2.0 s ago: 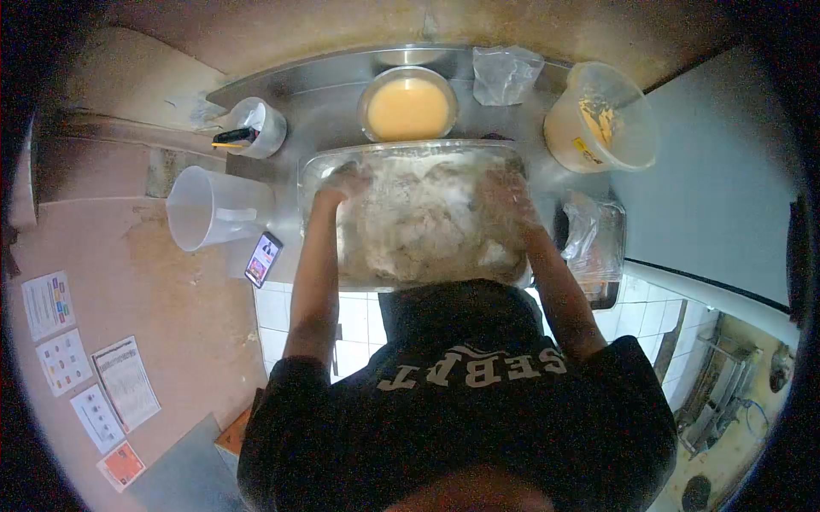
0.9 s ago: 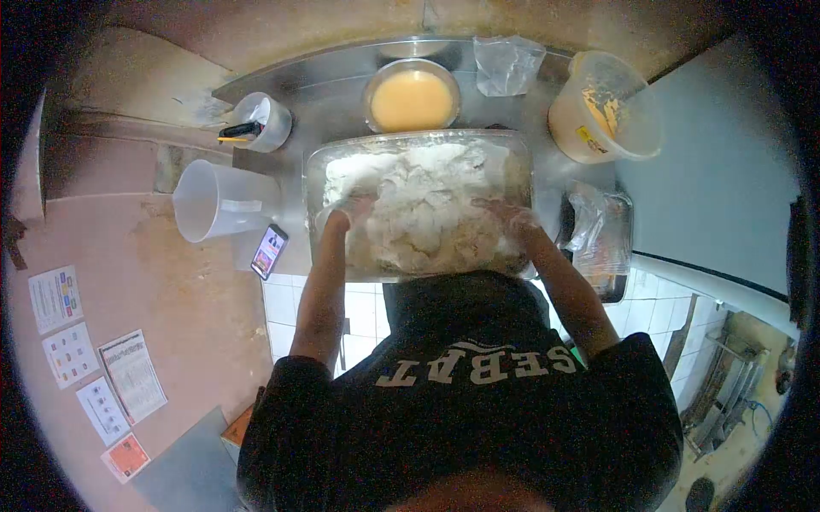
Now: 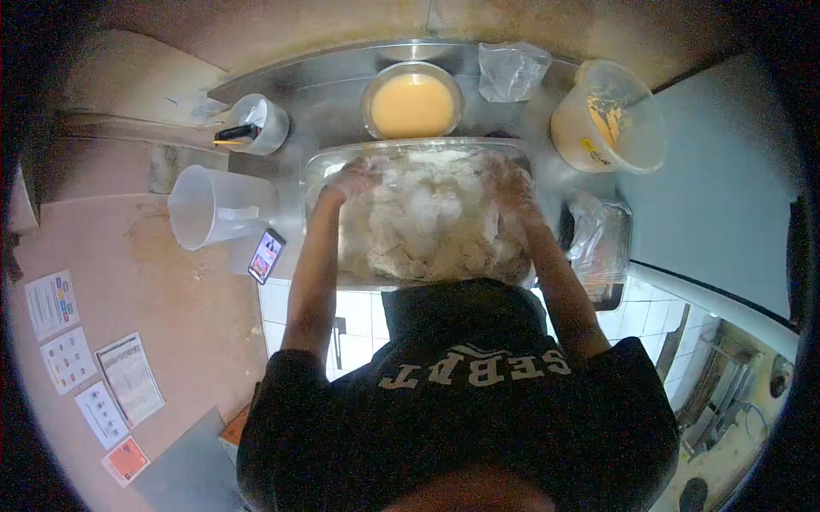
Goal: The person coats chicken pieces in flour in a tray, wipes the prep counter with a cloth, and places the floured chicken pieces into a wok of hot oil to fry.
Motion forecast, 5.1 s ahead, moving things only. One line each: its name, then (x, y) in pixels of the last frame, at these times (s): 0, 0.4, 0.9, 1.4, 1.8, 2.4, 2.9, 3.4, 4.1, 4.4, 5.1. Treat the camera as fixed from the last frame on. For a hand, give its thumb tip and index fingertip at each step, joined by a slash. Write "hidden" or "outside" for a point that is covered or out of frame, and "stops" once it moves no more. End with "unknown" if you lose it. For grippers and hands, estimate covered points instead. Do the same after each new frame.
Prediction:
floured chicken pieces: (430, 223) (440, 224) (424, 230) (425, 221) (422, 214) (421, 221) (424, 225) (420, 227) (421, 224) (425, 209) (424, 199)
left hand: (385, 184)/(381, 175) (435, 182)/(437, 184) (358, 216)/(357, 202) (397, 253)/(400, 239) (395, 240)/(376, 215) (361, 187)/(366, 183) (400, 204)/(396, 192) (354, 233)/(362, 222) (406, 259)/(407, 230) (397, 227)/(394, 190) (408, 224)/(411, 215)
right hand: (484, 184)/(483, 164) (461, 200)/(450, 187) (486, 218)/(489, 197) (448, 247)/(444, 223) (443, 243)/(457, 198) (467, 185)/(455, 175) (438, 190)/(440, 191) (487, 236)/(482, 224) (454, 241)/(445, 229) (463, 215)/(460, 199) (432, 213)/(436, 207)

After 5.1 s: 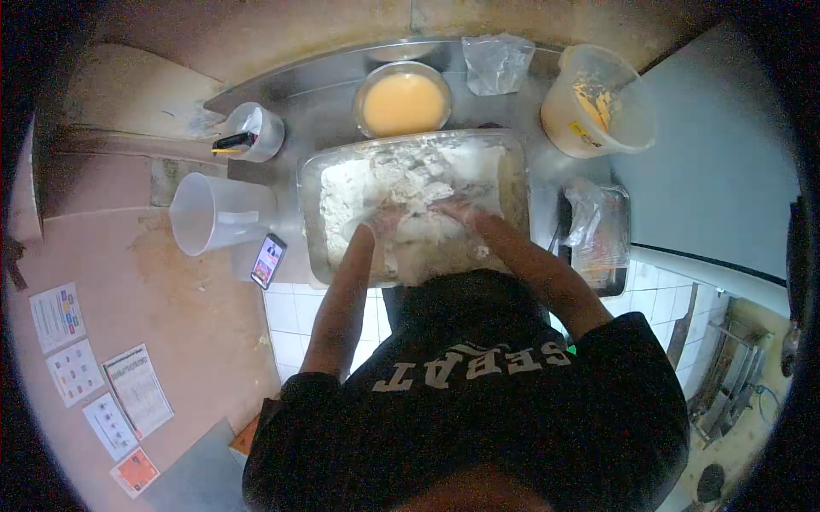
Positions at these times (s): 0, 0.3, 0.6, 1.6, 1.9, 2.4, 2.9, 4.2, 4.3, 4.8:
metal tray of flour: (414, 207) (414, 207) (414, 207) (414, 207) (414, 207) (414, 207) (414, 207) (415, 208) (416, 206) (426, 299)
floured chicken pieces: (420, 195) (421, 203) (419, 217) (421, 221) (418, 226) (415, 206) (423, 208) (411, 206) (411, 206) (435, 302)
left hand: (405, 220)/(408, 211) (409, 212)/(394, 190) (360, 180)/(356, 169) (349, 220)/(345, 213) (381, 258)/(378, 250) (402, 226)/(400, 213) (372, 218)/(366, 205) (301, 233)/(301, 233) (306, 236)/(306, 230) (330, 381)/(318, 371)
right hand: (429, 208)/(433, 202) (447, 194)/(446, 181) (476, 178)/(478, 160) (482, 220)/(487, 196) (456, 244)/(451, 232) (433, 215)/(428, 202) (476, 199)/(475, 177) (548, 216)/(534, 210) (552, 208)/(531, 212) (550, 270)/(557, 252)

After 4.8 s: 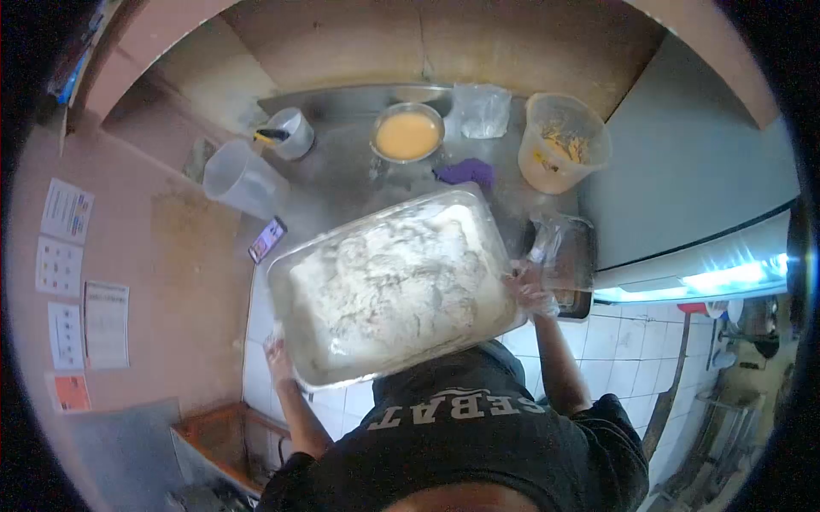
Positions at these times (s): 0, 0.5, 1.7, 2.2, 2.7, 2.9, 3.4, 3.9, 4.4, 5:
metal tray of flour: (393, 285) (370, 434) (344, 404) (380, 342) (405, 307) (406, 308) (398, 311) (391, 315) stops
floured chicken pieces: (400, 284) (366, 428) (344, 400) (376, 338) (400, 301) (400, 301) (396, 306) (388, 311) stops
purple cloth: (466, 173) (466, 173) (466, 173) (466, 173) (466, 173) (466, 173) (461, 173) (382, 232) (357, 199) (354, 174)
left hand: (290, 347)/(283, 337) (345, 494)/(339, 491) (322, 449)/(322, 445) (308, 398)/(309, 393) (338, 346)/(339, 342) (339, 348)/(340, 344) (338, 349)/(339, 346) stops
right hand: (508, 277)/(515, 260) (393, 349)/(395, 335) (364, 353)/(369, 345) (469, 339)/(478, 321) (496, 273)/(510, 252) (508, 192)/(520, 180) (460, 213)/(468, 211) (355, 226)/(366, 221) (320, 192)/(327, 179) (334, 181)/(329, 174)

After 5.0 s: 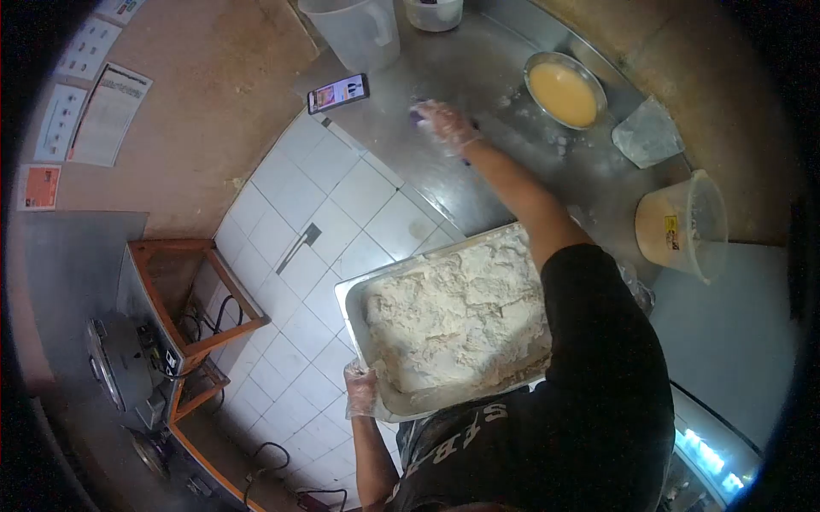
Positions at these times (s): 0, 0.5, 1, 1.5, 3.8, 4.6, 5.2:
metal tray of flour: (459, 323) (472, 313) (470, 320) (421, 331) outside stops
floured chicken pieces: (459, 317) (467, 309) (465, 315) (420, 326) (211, 510) outside outside
purple cloth: (438, 125) (511, 171) (528, 155) (528, 155) hidden hidden hidden
left hand: (374, 366)/(377, 360) (378, 364)/(381, 359) (374, 365)/(376, 358) (336, 414)/(333, 408) outside outside outside
right hand: (422, 123)/(416, 112) (514, 190)/(502, 180) (589, 274)/(591, 254) (435, 255)/(432, 238) (160, 480)/(159, 474) (165, 465)/(162, 459) (166, 483)/(167, 479)

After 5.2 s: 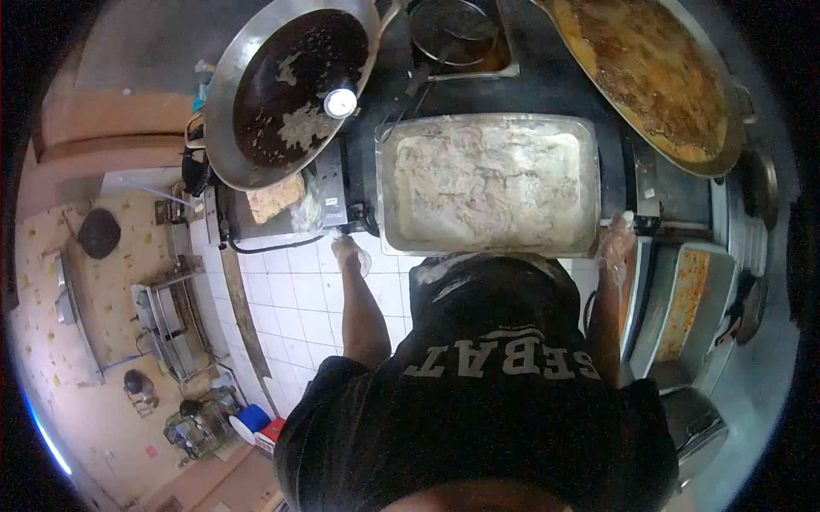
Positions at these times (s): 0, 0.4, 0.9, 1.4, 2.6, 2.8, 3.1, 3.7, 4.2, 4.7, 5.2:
floured chicken pieces: (484, 186) (484, 186) (484, 186) (499, 187) (473, 195) (473, 208) (474, 197) (477, 197) (472, 195) (469, 201) (469, 208)
left hand: (349, 239)/(350, 240) (338, 236)/(343, 238) (366, 165)/(358, 164) (463, 144)/(450, 141) (417, 220)/(413, 208) (434, 212)/(438, 204) (452, 210)/(451, 198) (423, 181)/(421, 170) (453, 191)/(453, 183) (420, 163)/(406, 149) (462, 188)/(463, 181)
right hand: (617, 223)/(614, 217) (604, 226)/(607, 217) (587, 220)/(592, 210) (557, 208)/(551, 197) (553, 198)/(536, 193) (534, 204)/(516, 205) (496, 197)/(493, 194) (558, 173)/(544, 170) (492, 179)/(491, 180) (524, 158)/(525, 154) (487, 173)/(486, 176)

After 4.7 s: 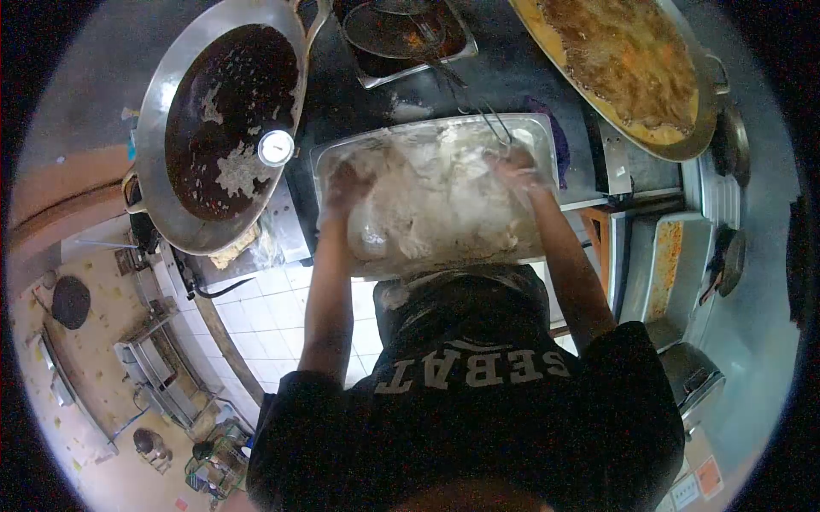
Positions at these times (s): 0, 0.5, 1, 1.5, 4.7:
left hand: (373, 177)/(354, 164) (421, 193)/(421, 185) (369, 206)/(369, 193) (421, 220)/(428, 208) (392, 198)/(393, 188)
right hand: (484, 155)/(483, 149) (446, 178)/(445, 178) (506, 214)/(500, 197) (464, 208)/(441, 203) (491, 177)/(491, 168)

